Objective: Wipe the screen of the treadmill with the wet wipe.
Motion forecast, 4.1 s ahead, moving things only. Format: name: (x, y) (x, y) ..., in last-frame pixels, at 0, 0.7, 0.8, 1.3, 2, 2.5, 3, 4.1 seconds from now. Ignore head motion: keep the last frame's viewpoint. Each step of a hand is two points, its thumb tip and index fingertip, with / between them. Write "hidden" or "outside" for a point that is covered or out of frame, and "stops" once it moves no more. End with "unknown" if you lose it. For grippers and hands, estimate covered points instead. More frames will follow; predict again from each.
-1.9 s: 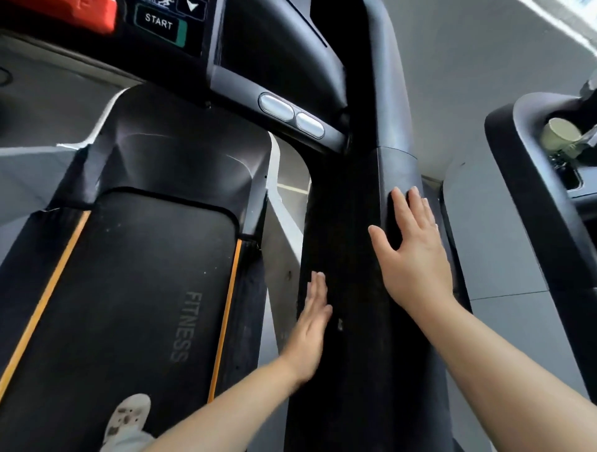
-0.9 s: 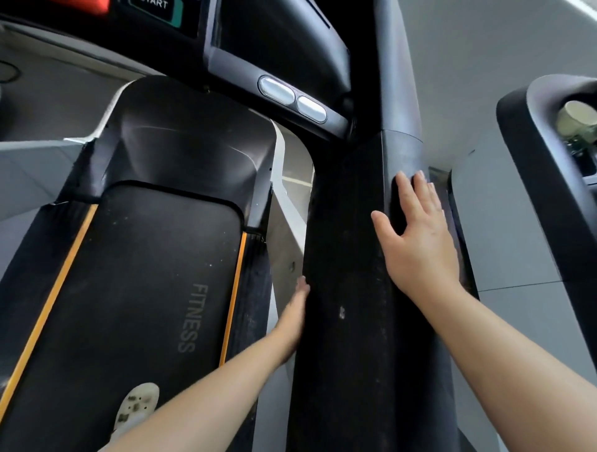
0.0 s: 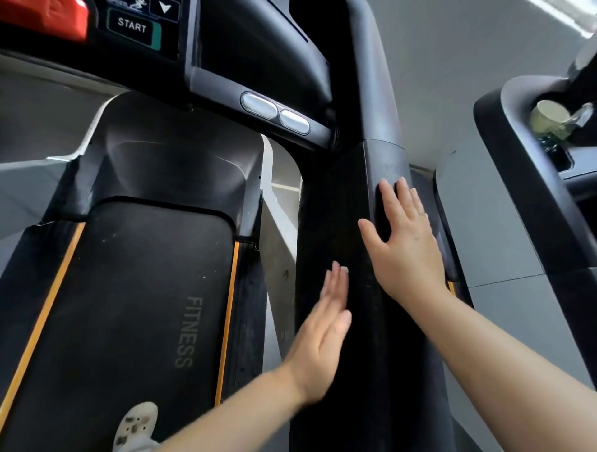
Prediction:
small crumpled white wet wipe: hidden (328, 226) (335, 241) (350, 216) (365, 303) (374, 279) (372, 287) (373, 287)
left hand: (348, 315)/(345, 268) (324, 228)/(327, 215) (338, 245)/(342, 242) (343, 224)/(353, 213) (362, 309)/(367, 306) (367, 289)/(374, 276) (366, 293)/(368, 289) (367, 296)/(374, 293)
right hand: (364, 217)/(383, 175) (364, 214)/(384, 173) (364, 215)/(385, 174) (366, 215)/(385, 174) (397, 204)/(385, 175) (396, 205)/(386, 176) (397, 205)/(386, 175) (409, 294)/(402, 253)

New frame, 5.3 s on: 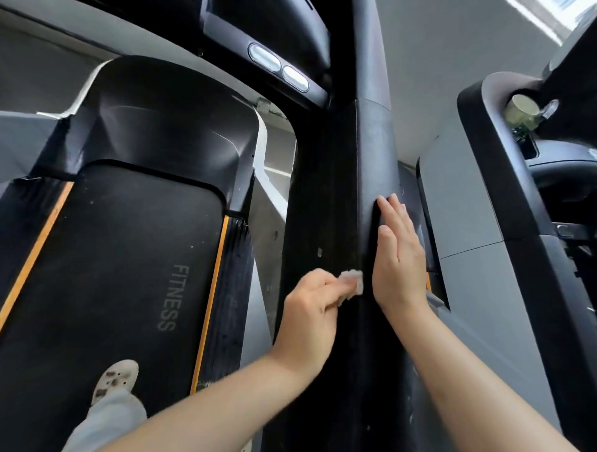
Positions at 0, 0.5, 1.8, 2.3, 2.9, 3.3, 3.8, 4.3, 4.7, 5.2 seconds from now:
small crumpled white wet wipe: (353, 281) (348, 285) (331, 217) (309, 228) (294, 261) (286, 244) (281, 246) (282, 268) (283, 252) (282, 247)
left hand: (334, 285)/(349, 283) (343, 297)/(351, 294) (331, 221)/(331, 223) (306, 231)/(313, 232) (294, 263)/(300, 258) (279, 253)/(285, 248) (280, 258)/(285, 256) (275, 276)/(278, 265) (274, 251)/(283, 243) (273, 245)/(280, 238)
right hand: (387, 228)/(379, 195) (387, 228)/(379, 193) (388, 227)/(381, 192) (388, 227)/(381, 193) (369, 224)/(380, 189) (352, 225)/(379, 181) (340, 269)/(364, 213) (340, 271)/(364, 216) stops

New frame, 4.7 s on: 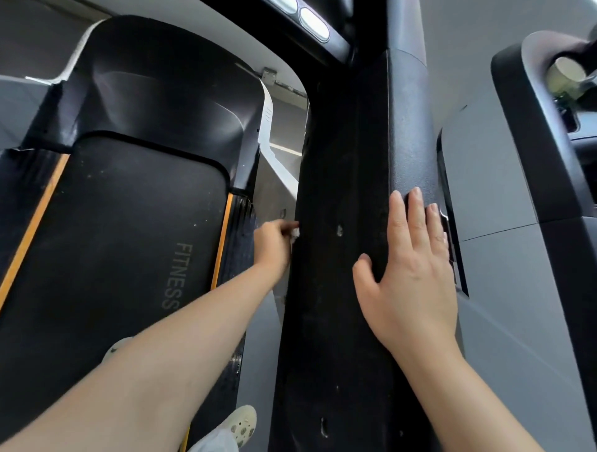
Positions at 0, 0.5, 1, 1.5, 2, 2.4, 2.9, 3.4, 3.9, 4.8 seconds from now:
small crumpled white wet wipe: (295, 232) (294, 227) (294, 254) (309, 278) (316, 274) (329, 326) (334, 263) (363, 316) (385, 280) (392, 201)
left hand: (285, 231)/(295, 223) (284, 224)/(291, 217) (284, 255)/(292, 247) (297, 274)/(308, 261) (300, 274)/(317, 258) (318, 320)/(337, 308) (331, 271)/(332, 245) (353, 314)/(376, 300) (373, 276)/(391, 269) (375, 198)/(393, 197)
right hand: (366, 255)/(399, 192) (367, 257)/(399, 195) (377, 245)/(401, 181) (372, 245)/(400, 186) (374, 239)/(396, 186) (398, 247)/(394, 197) (416, 261)/(410, 213) (416, 260)/(411, 211) (419, 259)/(412, 213) (422, 259)/(413, 214)

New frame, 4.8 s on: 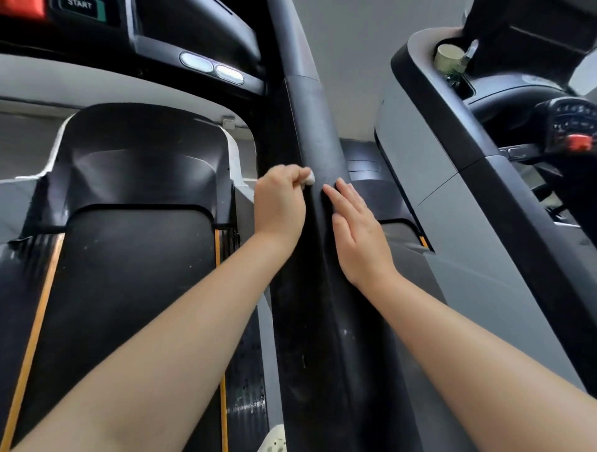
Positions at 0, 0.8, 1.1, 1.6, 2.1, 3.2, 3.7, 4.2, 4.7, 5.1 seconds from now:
small crumpled white wet wipe: (309, 178) (312, 224) (321, 336) (303, 235) (313, 237) (297, 303) (285, 310) (277, 301) (287, 285) (287, 308)
left hand: (295, 179)/(309, 175) (301, 222)/(309, 221) (308, 338)/(322, 333) (290, 239)/(306, 228) (297, 239)/(312, 237) (290, 301)/(298, 298) (283, 312)/(287, 311) (270, 302)/(277, 294) (278, 288)/(287, 277) (282, 307)/(288, 304)
right hand: (336, 211)/(324, 183) (344, 215)/(328, 188) (343, 222)/(327, 189) (328, 240)/(324, 205) (347, 251)/(324, 222) (306, 224)/(298, 183) (303, 225)/(291, 185) stops

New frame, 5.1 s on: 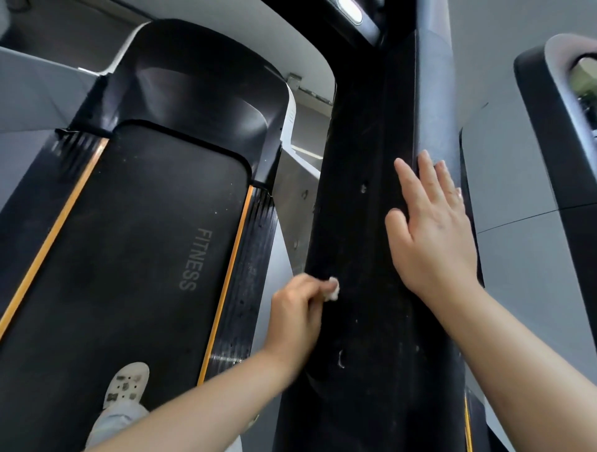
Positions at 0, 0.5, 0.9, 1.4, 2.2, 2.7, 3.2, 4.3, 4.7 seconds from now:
small crumpled white wet wipe: (332, 289) (313, 301) (301, 296) (296, 318) (306, 283) (315, 292) (310, 299) (344, 303) (347, 280)
left hand: (327, 286)/(334, 286) (307, 299)/(315, 296) (299, 290)/(304, 286) (295, 317)/(301, 314) (294, 284)/(306, 278) (308, 290)/(320, 284) (299, 295)/(314, 291) (331, 301)/(348, 298) (330, 278)/(352, 273)
right hand: (398, 209)/(398, 153) (399, 207)/(398, 151) (401, 206)/(401, 150) (402, 206)/(404, 148) (407, 272)/(426, 213) (409, 274)/(424, 215) (394, 277)/(414, 214) (412, 273)/(425, 209) (411, 274)/(423, 208)

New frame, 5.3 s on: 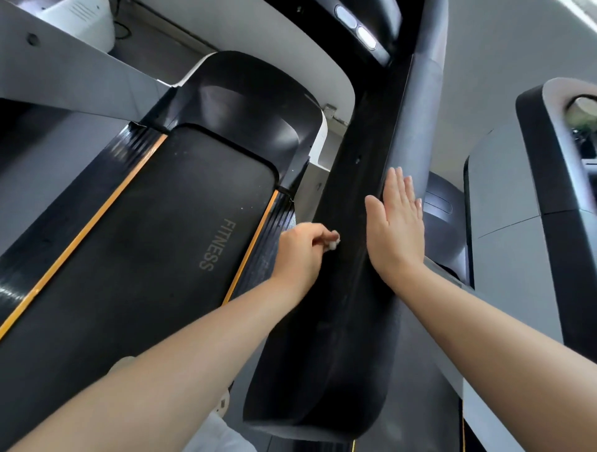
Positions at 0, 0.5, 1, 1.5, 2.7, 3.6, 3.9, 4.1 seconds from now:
small crumpled white wet wipe: (333, 241) (350, 237) (358, 243) (369, 226) hidden (335, 297) (347, 266) (341, 306)
left hand: (326, 237)/(338, 244) (330, 236)/(351, 230) (339, 244)/(360, 237) (360, 222)/(370, 224) (350, 266)/(361, 275) (321, 299)/(340, 290) (335, 259)/(345, 261) (331, 303)/(342, 306)
right hand: (373, 195)/(391, 164) (393, 219)/(391, 176) (401, 219)/(406, 176) (410, 217)/(415, 178) (412, 219)/(422, 184) (377, 238)/(398, 206) stops

